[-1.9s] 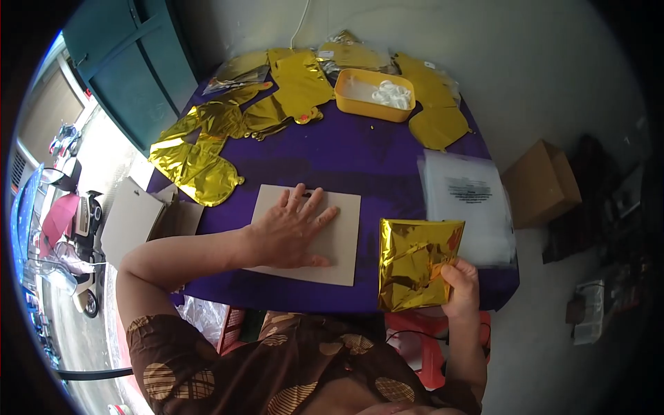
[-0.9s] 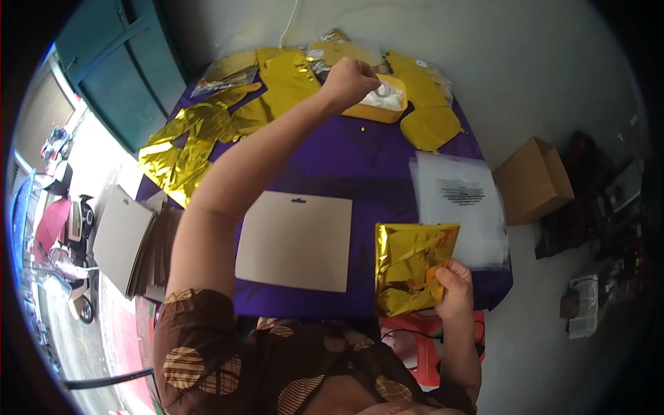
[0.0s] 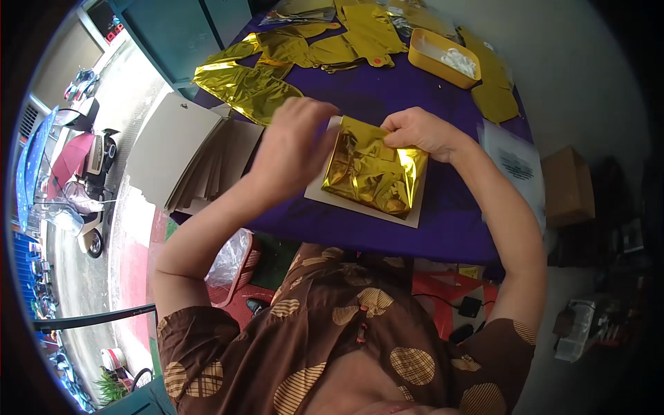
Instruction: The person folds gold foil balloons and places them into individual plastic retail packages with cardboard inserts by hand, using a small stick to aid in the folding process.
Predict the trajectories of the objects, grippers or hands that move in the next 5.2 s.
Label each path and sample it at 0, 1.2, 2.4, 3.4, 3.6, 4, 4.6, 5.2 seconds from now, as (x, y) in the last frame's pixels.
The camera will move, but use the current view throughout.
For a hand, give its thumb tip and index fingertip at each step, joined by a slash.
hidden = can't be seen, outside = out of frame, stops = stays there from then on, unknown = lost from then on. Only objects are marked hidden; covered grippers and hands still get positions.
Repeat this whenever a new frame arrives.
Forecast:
folded gold foil balloon: (376, 168) (378, 171) (433, 272) (520, 282) (519, 275) (529, 289) (459, 274) (453, 277)
cardboard insert with hang slot: (368, 171) (368, 171) (430, 261) (518, 278) (517, 271) (528, 280) (457, 268) (452, 271)
clear plastic retail bag: (515, 174) (515, 174) (515, 174) (512, 185) (514, 183) (527, 171) (359, 188) (356, 186)
left hand: (336, 132)/(332, 115) (382, 204)/(383, 143) (436, 289)/(444, 245) (511, 192)/(518, 182) (511, 189)/(517, 182) (524, 177)/(539, 164) (371, 215)/(361, 198) (372, 209)/(358, 199)
right hand: (386, 143)/(380, 143) (379, 205)/(393, 149) (441, 291)/(432, 271) (527, 304)/(529, 283) (527, 297)/(528, 275) (531, 314)/(536, 290) (479, 292)/(477, 265) (474, 294)/(476, 265)

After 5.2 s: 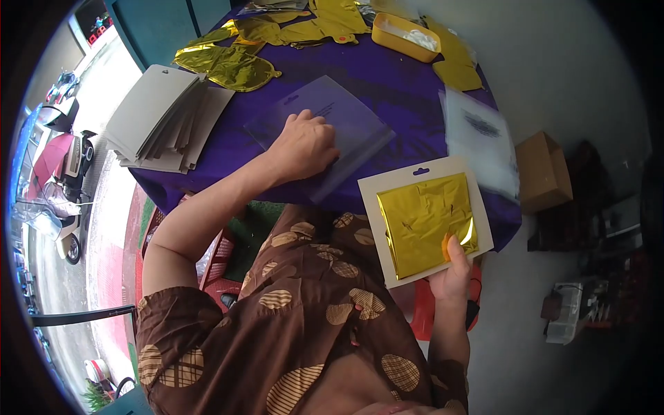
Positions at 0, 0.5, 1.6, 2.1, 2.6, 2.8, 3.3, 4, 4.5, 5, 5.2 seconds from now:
folded gold foil balloon: (427, 224) (433, 225) (385, 229) (380, 230) (380, 231) (379, 232) (378, 235) (372, 229) (363, 218) (350, 218) (339, 229)
cardboard insert with hang slot: (426, 221) (431, 221) (385, 225) (380, 226) (380, 226) (380, 226) (379, 228) (373, 222) (363, 212) (351, 210) (340, 220)
clear plastic retail bag: (320, 136) (320, 134) (344, 154) (344, 156) (344, 155) (344, 156) (346, 157) (344, 153) (341, 150) (335, 150) (331, 152)
left hand: (336, 157)/(321, 148) (338, 157)/(325, 149) (356, 186)/(347, 185) (362, 185)/(354, 178) (388, 182)/(364, 174) (390, 184)/(368, 172) (388, 190)/(387, 179) (327, 200)/(320, 189) (319, 210)/(319, 200) (286, 186)/(305, 192) (295, 194)/(307, 191)
right hand: (454, 238)/(451, 211) (458, 239)/(453, 213) (411, 236)/(405, 215) (401, 238)/(394, 217) (401, 239)/(393, 219) (399, 240)/(393, 218) (402, 237)/(391, 219) (396, 237)/(387, 219) (387, 228)/(373, 216) (378, 232)/(357, 216) (370, 248)/(352, 231)

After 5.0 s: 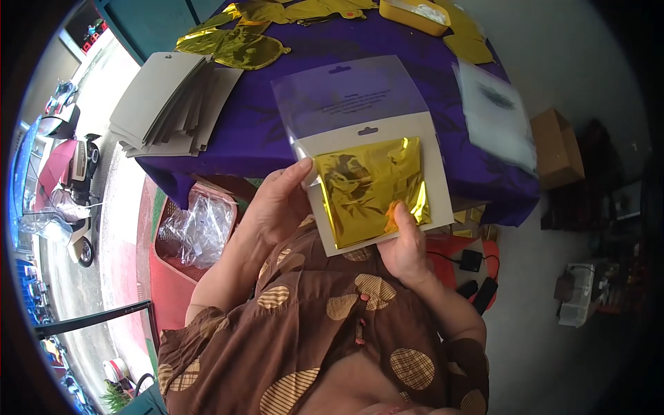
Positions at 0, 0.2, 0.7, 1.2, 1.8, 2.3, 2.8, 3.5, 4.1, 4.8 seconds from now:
folded gold foil balloon: (372, 191) (362, 200) (358, 242) (356, 243) (361, 162) (351, 143) (353, 139) (353, 139) (352, 137) (361, 115)
cardboard insert with hang slot: (373, 183) (363, 191) (362, 235) (364, 235) (367, 161) (356, 138) (359, 135) (357, 133) (357, 130) (362, 112)
clear plastic retail bag: (355, 120) (350, 121) (369, 168) (375, 187) (367, 156) (355, 135) (357, 133) (357, 132) (356, 130) (362, 115)
left hand: (306, 158)/(326, 165) (316, 166)/(328, 163) (329, 202)/(341, 196) (324, 228)/(334, 220) (322, 186)/(340, 193) (311, 171)/(297, 179) (368, 188)/(370, 151) (361, 177)/(370, 151) (373, 169)/(383, 140) (371, 134)/(366, 91)
right hand: (403, 205)/(380, 189) (395, 222)/(375, 205) (448, 207)/(419, 199) (419, 219)/(402, 208) (467, 193)/(416, 199) (395, 190)/(371, 187) (387, 182)/(370, 183) (376, 184)/(363, 193) (379, 179)/(366, 193) (382, 147)/(364, 165)

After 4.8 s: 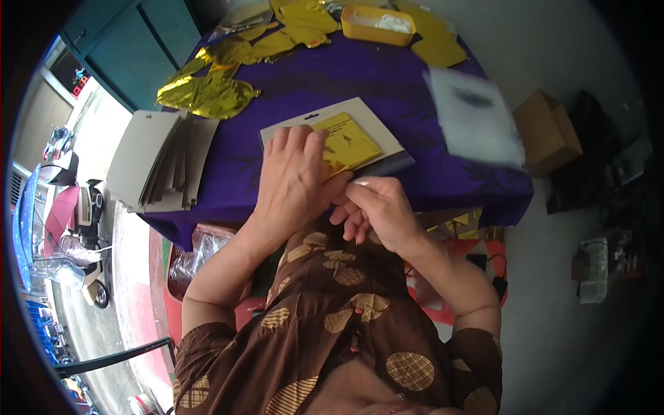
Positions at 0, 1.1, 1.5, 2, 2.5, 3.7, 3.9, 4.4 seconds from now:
folded gold foil balloon: (332, 149) (327, 144) (327, 144) (327, 144) (323, 140) (324, 152) (326, 154) (320, 162)
cardboard insert with hang slot: (332, 146) (321, 131) (321, 131) (321, 131) (324, 138) (322, 144) (322, 145) (319, 154)
clear plastic retail bag: (334, 148) (324, 139) (324, 139) (324, 139) (327, 139) (325, 146) (325, 147) (324, 156)
small translucent plastic stick: hidden hidden hidden (365, 42) (398, 128) (390, 137) (389, 136) hidden
left hand: (339, 172)/(325, 132) (284, 129)/(283, 116) (284, 130)/(285, 119) (302, 134)/(296, 123) (365, 158)/(356, 132) (365, 138)/(374, 115) (369, 141)/(380, 119) (369, 138)/(371, 123)
right hand: (350, 183)/(338, 202) (359, 17)/(357, 16) (355, 18)/(357, 17) (378, 22)/(374, 24) (414, 137)/(414, 131) (399, 153)/(406, 149) (396, 161)/(394, 148) (406, 152)/(404, 136)

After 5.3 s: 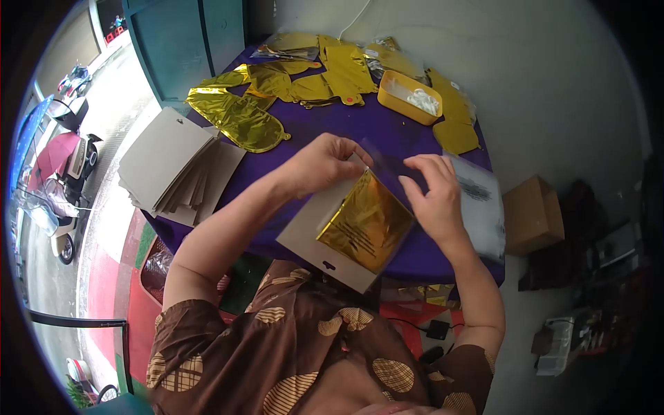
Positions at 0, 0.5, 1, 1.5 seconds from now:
folded gold foil balloon: (366, 222) (372, 234) (352, 215) (356, 245)
cardboard insert with hang slot: (350, 227) (356, 236) (343, 219) (343, 248)
clear plastic retail bag: (353, 221) (357, 230) (345, 210) (342, 248)
left hand: (363, 171)/(371, 168) (373, 190)/(382, 180) (300, 163)/(316, 150) (313, 192)/(324, 183)
right hand: (402, 182)/(406, 168) (385, 167)/(387, 169) (518, 184)/(512, 179) (408, 229)/(388, 211)

